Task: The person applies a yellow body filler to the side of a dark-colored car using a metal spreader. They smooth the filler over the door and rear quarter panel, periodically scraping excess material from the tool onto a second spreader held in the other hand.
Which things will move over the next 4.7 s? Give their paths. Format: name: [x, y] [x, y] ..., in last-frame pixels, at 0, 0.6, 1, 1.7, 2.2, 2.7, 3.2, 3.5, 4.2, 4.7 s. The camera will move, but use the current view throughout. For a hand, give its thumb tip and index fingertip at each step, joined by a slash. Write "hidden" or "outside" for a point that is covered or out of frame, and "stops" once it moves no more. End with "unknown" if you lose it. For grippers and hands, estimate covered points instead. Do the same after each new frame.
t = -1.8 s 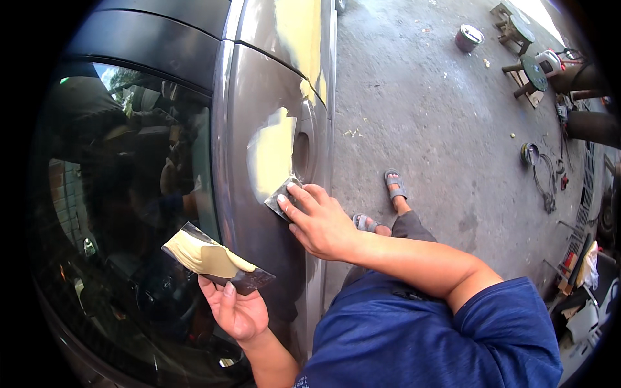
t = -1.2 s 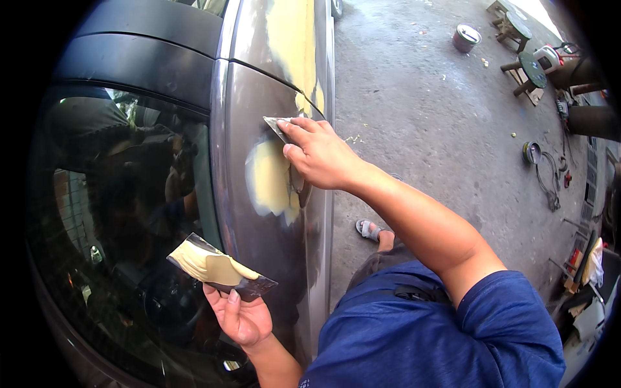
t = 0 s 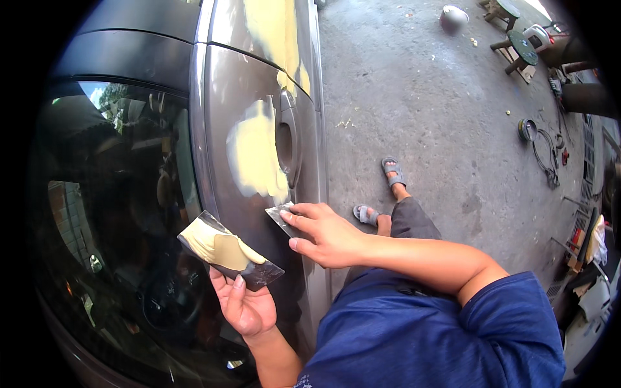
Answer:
metal spreader loaded with yellow filler: [229, 251] [208, 239] [210, 246] [210, 261] [227, 250] [209, 244] [217, 240] [227, 228] [212, 260] [198, 270]
bare metal spreader: [285, 219] [304, 142] [292, 122] [258, 179] [264, 221] [290, 150] [277, 187] [288, 234] [283, 207] [271, 234]
left hand: [240, 281]/[217, 250] [224, 271]/[192, 240] [230, 279]/[196, 248] [228, 291]/[199, 262] [240, 278]/[217, 247] [223, 275]/[199, 244] [230, 269]/[206, 238] [249, 261]/[226, 230] [226, 288]/[200, 260] [212, 295]/[187, 269]
right hand: [296, 244]/[285, 212] [299, 129]/[293, 130] [281, 90]/[275, 117] [258, 205]/[263, 169] [292, 265]/[264, 230] [296, 147]/[284, 145] [282, 207]/[281, 183] [321, 264]/[283, 230] [274, 185]/[279, 193] [255, 219]/[268, 196]

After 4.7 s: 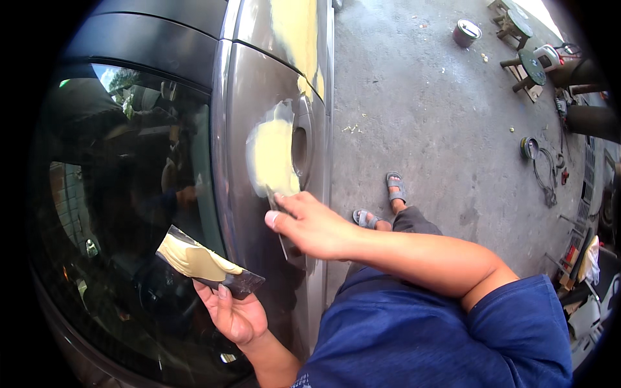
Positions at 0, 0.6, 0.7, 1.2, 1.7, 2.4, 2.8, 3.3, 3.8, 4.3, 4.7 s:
metal spreader loaded with yellow filler: [209, 264] [207, 269] [204, 265] [206, 267] [217, 231] [218, 257] [213, 255] [231, 242] [213, 261] [217, 266] [217, 268]
bare metal spreader: [283, 233] [262, 211] [260, 219] [289, 169] [265, 251] [303, 135] [261, 199] [305, 210] [335, 224] [316, 206] [297, 220]
left hand: [222, 290]/[197, 262] [222, 295]/[197, 268] [220, 294]/[195, 265] [222, 295]/[196, 267] [240, 267]/[217, 233] [235, 287]/[208, 258] [229, 284]/[205, 256] [250, 276]/[222, 247] [235, 291]/[204, 268] stops
right hand: [271, 218]/[282, 195] [251, 209]/[276, 185] [249, 227]/[269, 197] [281, 143]/[282, 164] [297, 283]/[252, 237] [296, 105]/[291, 126] [254, 208]/[267, 173] [333, 245]/[308, 212] [336, 223]/[321, 213] [313, 185]/[305, 201] [287, 207]/[290, 201]

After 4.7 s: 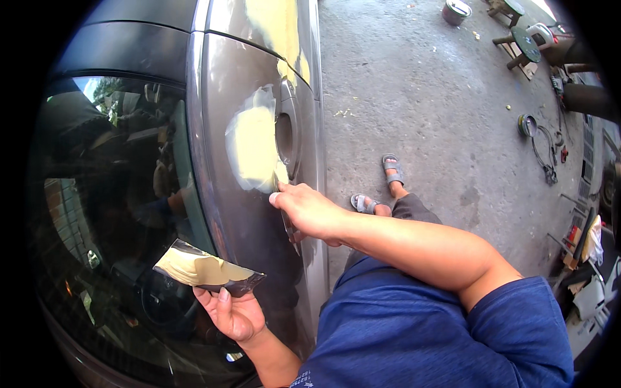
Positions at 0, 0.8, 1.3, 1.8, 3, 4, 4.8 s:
bare metal spreader: [286, 211] [283, 208] [289, 201] [291, 188] [278, 234] [299, 196] [269, 232]
right hand: [273, 199]/[279, 192] [272, 189]/[278, 184] [273, 178]/[277, 178] [283, 171]/[284, 175] [270, 230]/[276, 208] [292, 176]/[288, 186] [266, 238]/[264, 209]

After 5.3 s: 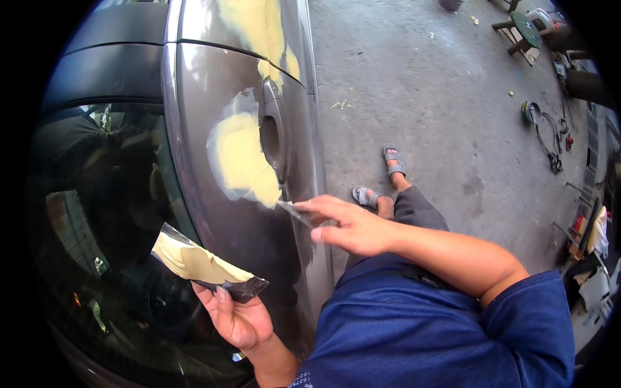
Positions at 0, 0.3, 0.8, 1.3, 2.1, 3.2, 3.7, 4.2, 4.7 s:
metal spreader loaded with yellow filler: [207, 264] [208, 265] hidden hidden [212, 271] hidden hidden [219, 263] [243, 225]
bare metal spreader: [304, 217] [306, 218] [284, 232] [289, 217] [271, 246] [294, 165] [276, 167] [297, 179] [319, 255]
right hand: [314, 235]/[295, 205] [300, 203]/[293, 208] [275, 224]/[284, 204] [278, 208]/[287, 194] [269, 256]/[271, 225] [299, 153]/[283, 150] [279, 158]/[273, 151] [300, 174]/[289, 169] [330, 240]/[297, 231]

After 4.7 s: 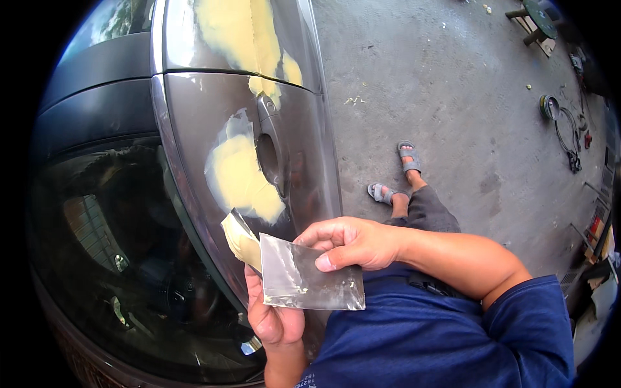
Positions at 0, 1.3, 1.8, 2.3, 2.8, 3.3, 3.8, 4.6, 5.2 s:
metal spreader loaded with yellow filler: [244, 242] [244, 286] [228, 279] [215, 303] [225, 288] [219, 285] [227, 285] [261, 293] [253, 301]
bare metal spreader: [309, 276] [283, 176] [287, 270] [250, 155] [273, 227] [301, 198] [285, 182] [246, 259] [236, 269]
left hand: [267, 284]/[254, 251] [258, 306]/[236, 284] [242, 304]/[224, 281] [230, 322]/[212, 304] [238, 311]/[221, 289] [234, 309]/[214, 287] [237, 307]/[219, 285] [275, 314]/[252, 280] [267, 321]/[244, 290]
right hand: [318, 265]/[291, 252] [313, 193]/[282, 158] [325, 284]/[286, 270] [257, 183]/[258, 140] [289, 257]/[268, 215] [302, 198]/[284, 186] [285, 168]/[272, 168] [275, 189]/[268, 182] [274, 210]/[273, 189]

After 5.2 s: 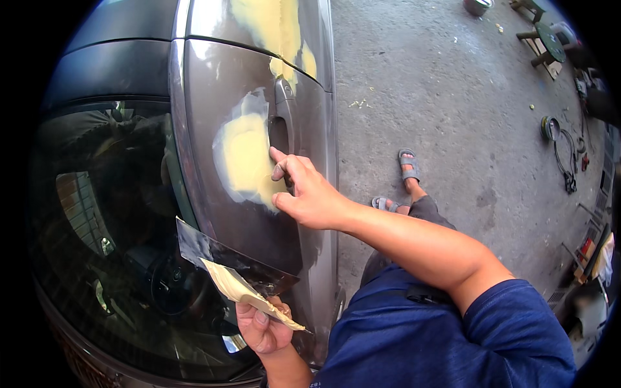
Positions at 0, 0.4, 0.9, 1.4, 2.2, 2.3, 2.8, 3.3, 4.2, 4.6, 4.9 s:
metal spreader loaded with yellow filler: [249, 294] [251, 297] [252, 294] [253, 292] [254, 259] [241, 262] [218, 285] [218, 286] [217, 278] [194, 289] [314, 149]
bare metal spreader: [233, 257] [235, 259] [236, 258] [239, 258] [289, 282] [312, 272] [303, 203] [292, 201] [265, 313] [389, 272] [475, 187]
left hand: [263, 317]/[241, 281] [265, 320]/[242, 284] [264, 317]/[243, 282] [266, 317]/[244, 281] [269, 291]/[248, 256] [258, 292]/[235, 259] [235, 314]/[210, 285] [234, 314]/[209, 284] [235, 309]/[213, 278] [239, 319]/[187, 293] [408, 277]/[341, 202]
right hand: [280, 197]/[280, 175] [281, 187]/[286, 169] [291, 191]/[294, 178] [295, 173]/[295, 160] [336, 320]/[296, 291] [335, 302]/[300, 280] [292, 188]/[289, 180] [277, 180]/[283, 178] [304, 343]/[253, 317] [422, 290]/[382, 255] [497, 181]/[466, 126]

